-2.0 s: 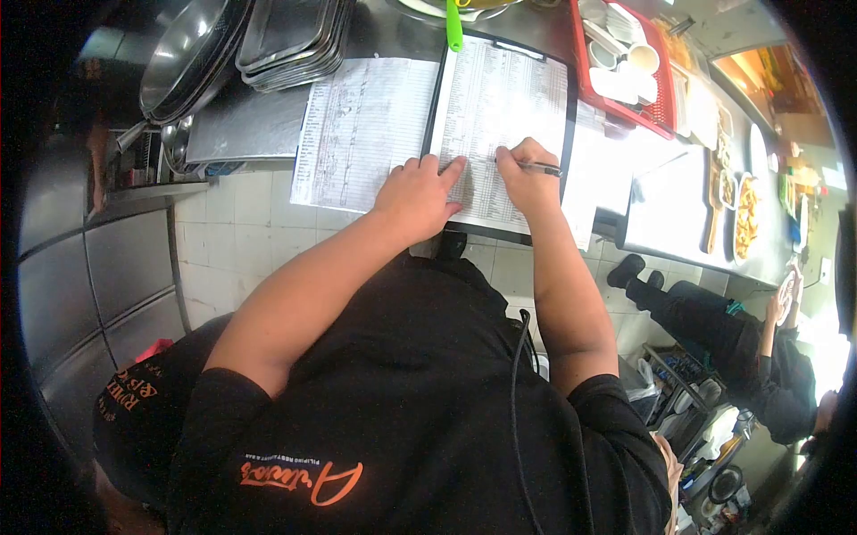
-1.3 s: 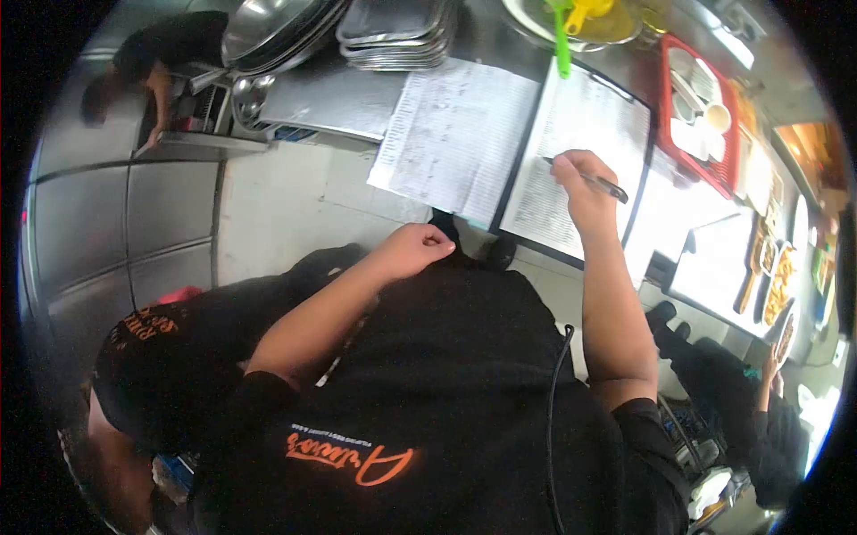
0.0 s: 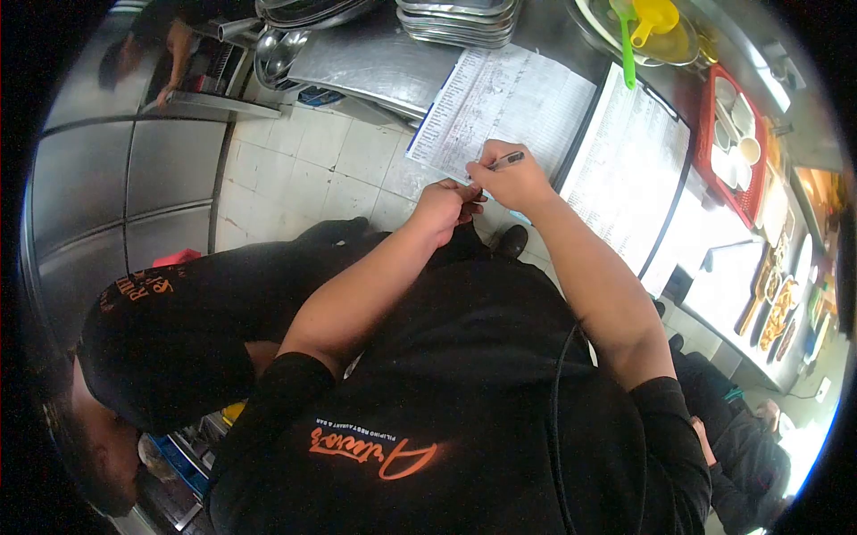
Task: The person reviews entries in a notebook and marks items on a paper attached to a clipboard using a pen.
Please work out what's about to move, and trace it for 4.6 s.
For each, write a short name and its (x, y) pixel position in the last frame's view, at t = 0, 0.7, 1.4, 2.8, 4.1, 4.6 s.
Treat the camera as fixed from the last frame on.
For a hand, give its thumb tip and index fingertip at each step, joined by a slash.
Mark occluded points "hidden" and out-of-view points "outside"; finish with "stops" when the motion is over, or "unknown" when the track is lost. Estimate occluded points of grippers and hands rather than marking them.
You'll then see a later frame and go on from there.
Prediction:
black clipboard with printed checklist: (624, 174) (624, 174) (627, 174) (605, 182) (631, 189) (710, 292)
black pen: (499, 165) (608, 152) (690, 244) (671, 242) hidden (733, 377)
left hand: (474, 190)/(480, 195) (474, 186)/(472, 197) (576, 191)/(555, 167) (544, 202)/(532, 190) (551, 221)/(535, 208) (556, 228)/(582, 209)
right hand: (470, 167)/(485, 174) (583, 138)/(581, 147) (679, 241)/(673, 242) (652, 236)/(645, 230) (675, 242)/(670, 231) (725, 361)/(728, 348)

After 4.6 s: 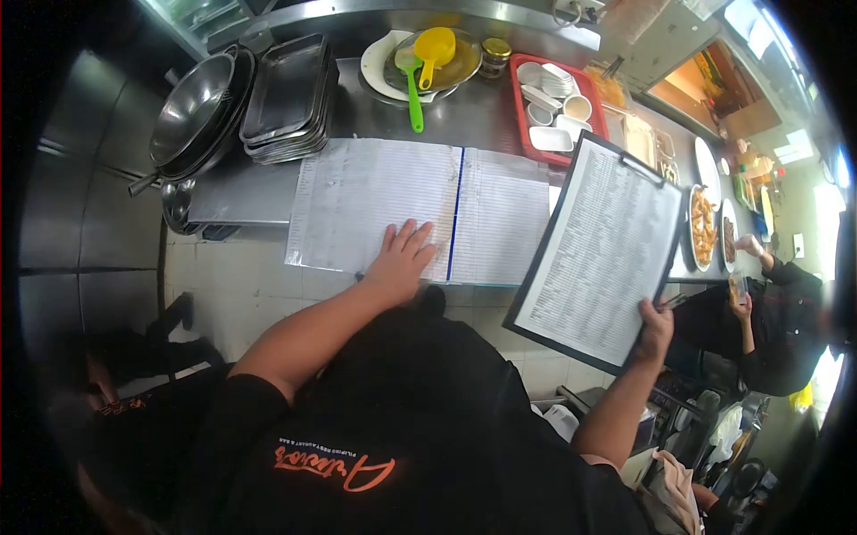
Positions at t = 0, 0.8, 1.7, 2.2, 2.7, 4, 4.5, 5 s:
black clipboard with printed checklist: (599, 251) (557, 254) (491, 214) (443, 220) stops
black pen: (663, 306) (627, 282) (567, 237) (545, 212) (475, 166) (476, 188) stops
left hand: (417, 273)/(432, 247) (397, 284)/(420, 254) (396, 264)/(400, 233) (425, 253)/(422, 201) (424, 252)/(426, 196) (427, 251)/(423, 197) (426, 252)/(426, 187) (425, 251)/(427, 183)
right hand: (643, 299)/(642, 286) (600, 287)/(597, 276) (535, 241)/(532, 231) (535, 192)/(519, 206) (440, 156)/(445, 166) (445, 178)/(455, 181) stops

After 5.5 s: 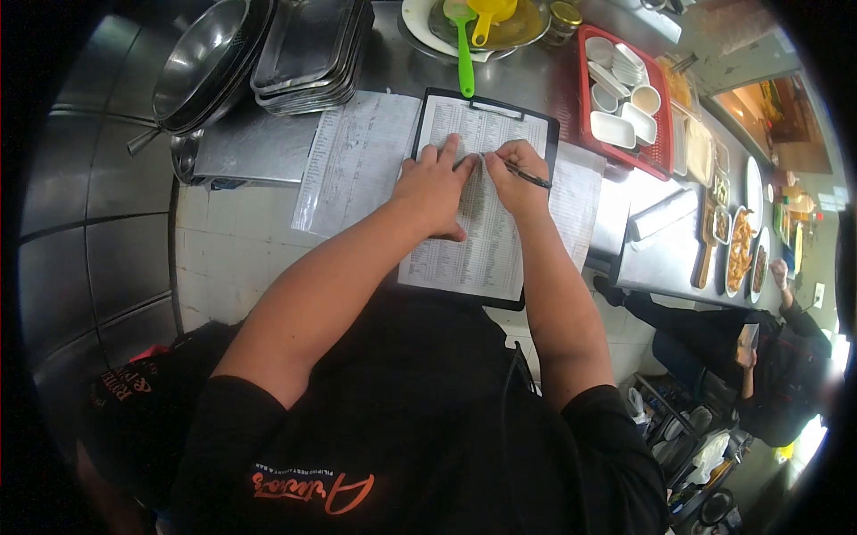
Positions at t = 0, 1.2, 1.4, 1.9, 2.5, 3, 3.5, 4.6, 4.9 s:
black pen: (520, 171) (520, 172) (520, 173) (527, 175) (528, 209) (522, 223) stops
left hand: (458, 235)/(469, 157) (445, 256)/(452, 206) (441, 275)/(448, 216) (438, 286)/(453, 215) (435, 282)/(457, 227) stops
right hand: (488, 157)/(499, 159) (488, 157)/(499, 159) (488, 156)/(499, 158) (491, 160)/(502, 162) (491, 190)/(499, 191) (486, 208)/(500, 220) stops

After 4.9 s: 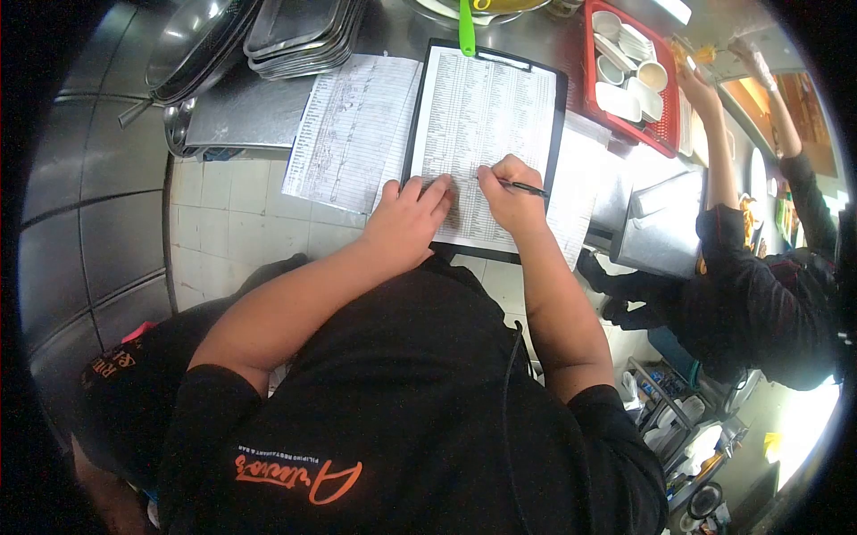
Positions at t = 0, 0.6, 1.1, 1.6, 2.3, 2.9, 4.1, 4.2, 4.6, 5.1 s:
black pen: (516, 186) (510, 188) (511, 188) (525, 182) (522, 194) (523, 195) (530, 85) (529, 86) (530, 88) (531, 95)
left hand: (427, 247)/(448, 195) (426, 248)/(446, 197) (426, 247)/(446, 195) (441, 251)/(444, 198) (444, 231)/(444, 194) (454, 170)/(467, 101) (451, 165)/(465, 99) (451, 167)/(465, 100) (451, 168)/(462, 107) (451, 168)/(456, 115)
right hand: (480, 170)/(493, 183) (477, 173)/(490, 185) (478, 172)/(490, 184) (492, 166)/(500, 180) (487, 178)/(497, 189) (487, 179)/(499, 189) (497, 72)/(507, 86) (496, 74)/(506, 86) (496, 74)/(507, 87) (495, 82)/(506, 94)

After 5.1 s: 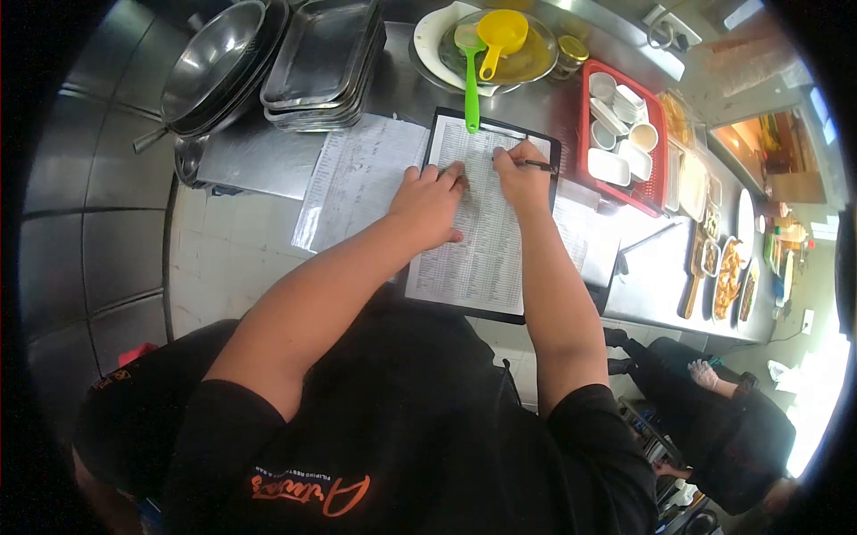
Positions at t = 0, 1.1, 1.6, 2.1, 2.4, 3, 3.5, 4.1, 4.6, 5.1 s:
black clipboard with printed checklist: (482, 214) (482, 214) (482, 214) (482, 214) (482, 214) (503, 221) (521, 230) (447, 213) (402, 214) (402, 213)
black pen: (528, 163) (523, 178) (517, 177) (518, 178) (526, 176) (486, 201) (580, 243) (583, 275) (573, 195) (570, 190)
left hand: (452, 235)/(458, 184) (451, 236)/(454, 177) (450, 236)/(455, 177) (451, 235)/(454, 176) (452, 235)/(454, 178) (443, 295)/(444, 241) (443, 280)/(435, 239) (392, 212)/(390, 202) (342, 217)/(338, 205) (344, 217)/(339, 206)
right hand: (495, 150)/(504, 162) (491, 166)/(501, 178) (488, 167)/(501, 179) (490, 168)/(503, 180) (494, 164)/(504, 177) (453, 184)/(461, 179) (573, 222)/(577, 215) (569, 256)/(566, 250) (550, 182)/(554, 191) (546, 177)/(549, 188)

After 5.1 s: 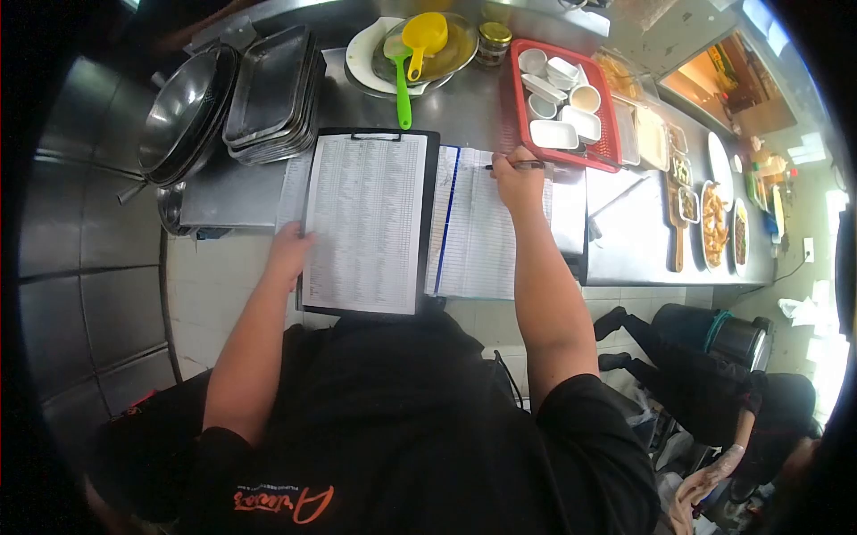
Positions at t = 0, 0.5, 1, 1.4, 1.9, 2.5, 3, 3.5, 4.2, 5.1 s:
black clipboard with printed checklist: (367, 222) (367, 222) (371, 220) (386, 215) stops
black pen: (518, 165) (576, 195) (578, 249) (589, 249) (487, 230) (481, 234) (495, 234) (582, 250) (606, 255) (559, 245)
open notebook with fold-out pages: (469, 223) (469, 223) (495, 232) (510, 232) (514, 225) (514, 225) (514, 225) (504, 231) stops
left hand: (313, 234)/(308, 226) (313, 234)/(307, 227) (315, 232)/(309, 224) (327, 229)/(322, 223) stops
right hand: (491, 157)/(498, 168) (570, 203)/(573, 212) (563, 253)/(561, 261) (588, 253)/(587, 253) (501, 240)/(506, 209) (501, 242)/(495, 209) (503, 241)/(506, 215) (571, 255)/(578, 264) (595, 260)/(597, 270) (559, 247)/(560, 226)

